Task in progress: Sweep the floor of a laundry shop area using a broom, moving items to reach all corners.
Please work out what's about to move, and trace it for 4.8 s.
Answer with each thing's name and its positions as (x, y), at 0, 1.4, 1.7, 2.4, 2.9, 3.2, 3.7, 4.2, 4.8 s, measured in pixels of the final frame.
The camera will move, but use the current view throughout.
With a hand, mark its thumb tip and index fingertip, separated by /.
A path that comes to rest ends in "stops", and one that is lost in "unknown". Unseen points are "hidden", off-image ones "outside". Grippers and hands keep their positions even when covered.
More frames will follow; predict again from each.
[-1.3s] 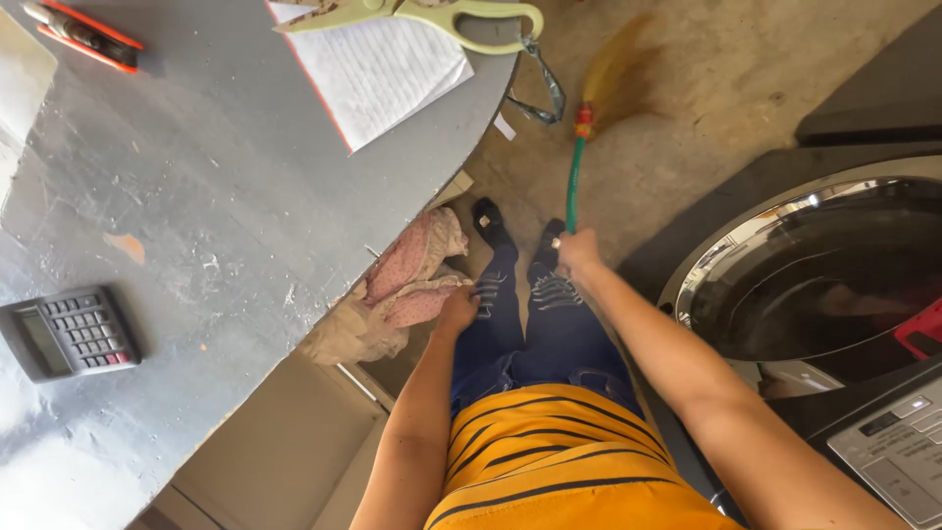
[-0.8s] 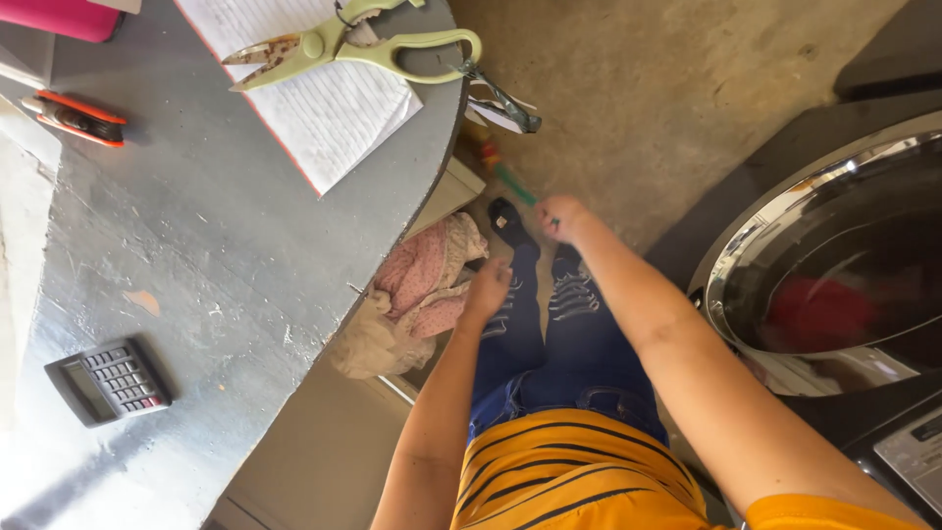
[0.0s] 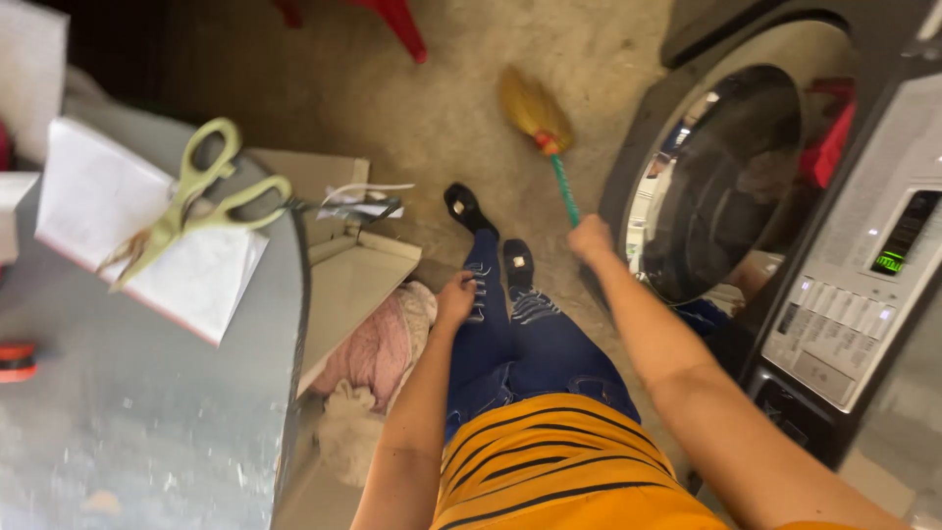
straw broom with green handle: (553, 153) (532, 95) outside outside outside outside outside (216, 30) outside
left hand: (474, 283)/(472, 276) (466, 113)/(465, 118) (433, 106)/(433, 106) (499, 26)/(497, 31) (477, 33)/(464, 41) (484, 70)/(478, 77) (430, 86)/(418, 92) (407, 103)/(405, 108) outside/(377, 7)
right hand: (577, 230)/(579, 225) (562, 117)/(567, 121) outside/(594, 8) outside outside outside outside (309, 40)/(319, 26) outside

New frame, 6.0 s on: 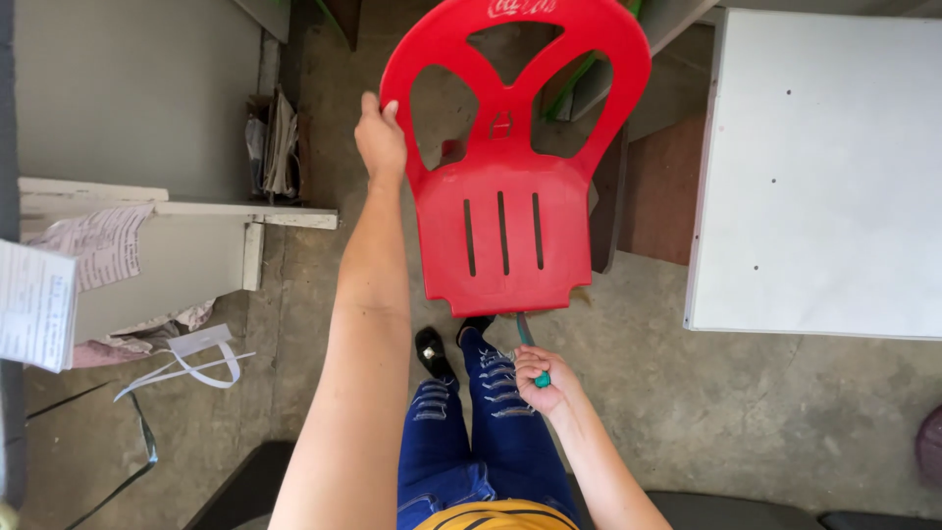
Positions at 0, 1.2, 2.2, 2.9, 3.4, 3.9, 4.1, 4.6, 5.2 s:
straw broom with green handle: (524, 327) (471, 331) (387, 70) (481, 28) (546, 199) (569, 179) (559, 246) (553, 341) (552, 423)
red plastic chair: (503, 169) (358, 207) stops
left hand: (389, 108)/(381, 110) (347, 293)/(331, 286) (452, 262)/(449, 257) (464, 278)/(461, 274) (490, 296)/(486, 293) (471, 294)/(470, 286) (427, 307)/(427, 301) (417, 319)/(417, 312) (509, 436)/(507, 425)
right hand: (525, 348)/(526, 349) (474, 387)/(481, 393) (456, 163)/(460, 161) (515, 89)/(512, 98) (583, 263)/(578, 268) (575, 251)/(567, 251) (555, 277)/(555, 281) (535, 406)/(530, 408) (541, 500)/(541, 497)

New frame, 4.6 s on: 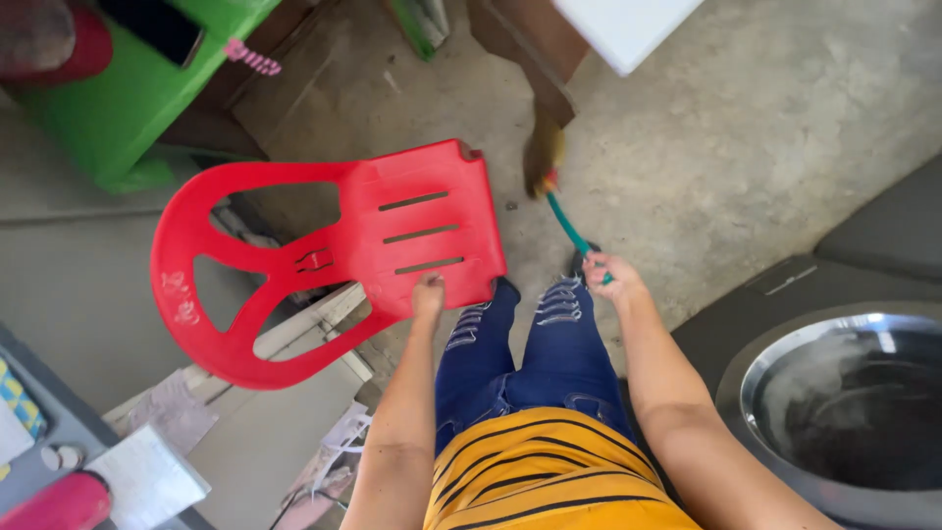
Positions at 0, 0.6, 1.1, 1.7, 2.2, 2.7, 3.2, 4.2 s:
straw broom with green handle: (551, 193) (617, 253) (686, 245) (777, 256) (758, 310) (875, 196) (898, 91) outside
left hand: (443, 279)/(441, 275) (593, 295)/(587, 289) (615, 283)/(606, 278) (687, 260)/(679, 256) (787, 229)/(771, 222) (747, 131)/(734, 129) (784, 98)/(767, 101) (938, 67)/(916, 71)
right hand: (586, 253)/(585, 259) (668, 318)/(668, 317) (715, 348)/(706, 337) (752, 391)/(748, 378) (730, 372)/(714, 371) (797, 284)/(782, 283) (844, 153)/(846, 157) outside

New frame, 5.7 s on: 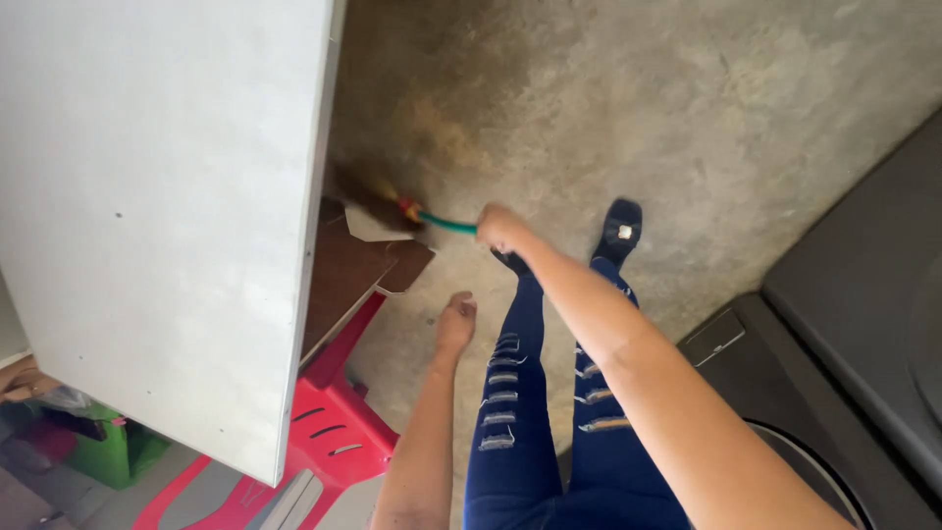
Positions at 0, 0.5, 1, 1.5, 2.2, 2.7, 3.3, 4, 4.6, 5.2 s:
straw broom with green handle: (417, 213) (583, 74) (365, 181) (330, 17) (652, 128) (788, 198) outside outside outside outside
left hand: (473, 305)/(471, 296) (550, 269)/(550, 258) (488, 280)/(481, 271) (482, 249)/(479, 241) (552, 295)/(547, 283) (623, 288)/(617, 271) outside outside outside outside
right hand: (485, 239)/(485, 233) (640, 253)/(642, 233) (466, 223)/(456, 213) (421, 93)/(417, 91) (728, 319)/(731, 292) (916, 284)/(906, 285) outside/(939, 152) outside outside outside

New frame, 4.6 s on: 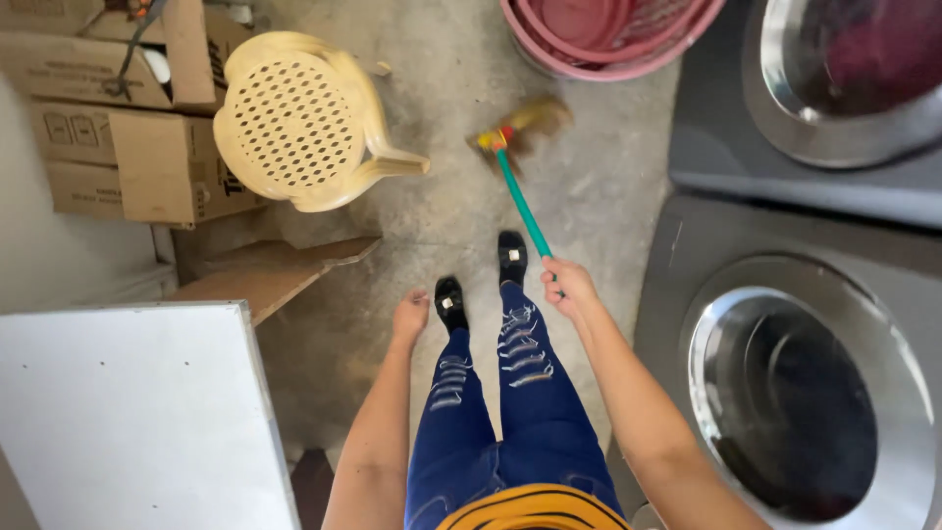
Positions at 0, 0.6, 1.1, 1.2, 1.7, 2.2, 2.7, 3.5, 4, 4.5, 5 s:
straw broom with green handle: (502, 152) (442, 119) (440, 154) (443, 159) (456, 233) (415, 326) (409, 363) (446, 189) (349, 256) (303, 124) (285, 122)
beige plastic stool: (299, 121) (299, 121) (322, 146) (335, 155) (398, 266) (393, 421) (355, 385) (334, 351) stops
left hand: (427, 297)/(425, 293) (358, 181)/(375, 185) (338, 182)/(350, 175) (360, 196)/(372, 192) (405, 318)/(413, 313) (402, 471)/(406, 458) (380, 401)/(390, 382) (472, 349)/(473, 341) (407, 274)/(408, 273) (368, 238)/(373, 236) (314, 233)/(314, 237)
right hand: (547, 263)/(547, 269) (509, 236)/(503, 234) (519, 293)/(519, 282) (520, 295)/(519, 284) (552, 373)/(549, 357) (536, 433)/(529, 414) (541, 455)/(538, 436) (553, 260)/(553, 245) (457, 260)/(457, 254) (415, 209)/(417, 194) (379, 116)/(380, 119)

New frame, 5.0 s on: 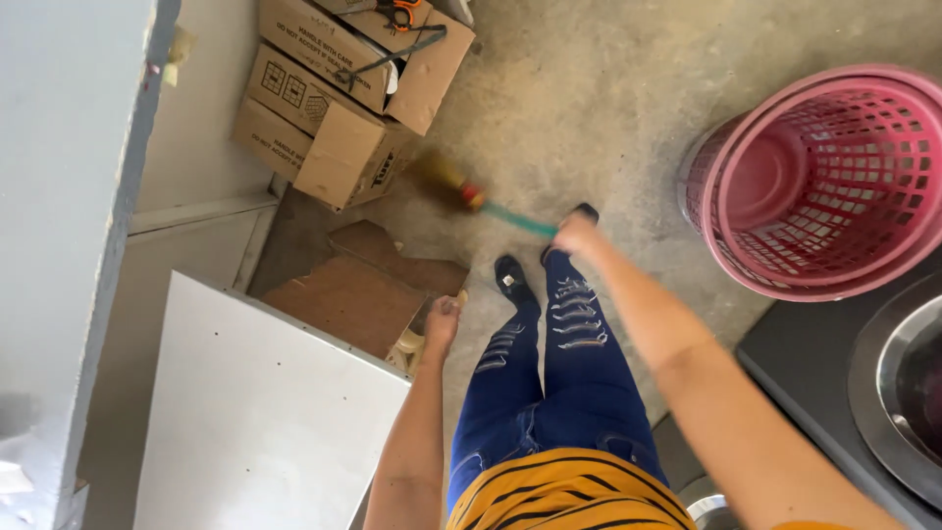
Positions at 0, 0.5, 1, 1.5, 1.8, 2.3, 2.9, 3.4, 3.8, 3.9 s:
straw broom with green handle: (480, 203) (502, 114) (608, 112) (650, 260) (679, 373) (632, 432) (697, 377) (758, 325) (750, 312) (728, 329)
stack of pink laundry baskets: (821, 183) (821, 183) (821, 183) (821, 183) (821, 183) (821, 183) (779, 185) (768, 174) (711, 87) (705, 71)
left hand: (459, 305)/(451, 300) (537, 254)/(529, 245) (529, 249)/(521, 245) (637, 227)/(631, 221) (670, 231)/(671, 228) (701, 224)/(675, 200) (740, 206)/(718, 207) (711, 163)/(712, 153) (608, 104)/(608, 100) (602, 105)/(604, 102)
right hand: (561, 243)/(558, 242) (582, 228)/(587, 213) (655, 203)/(655, 198) (656, 442)/(658, 430) (588, 498)/(586, 490) (578, 423)/(568, 429) (611, 396)/(607, 407) (665, 334)/(668, 346) (639, 362)/(648, 370) (627, 360)/(634, 369)

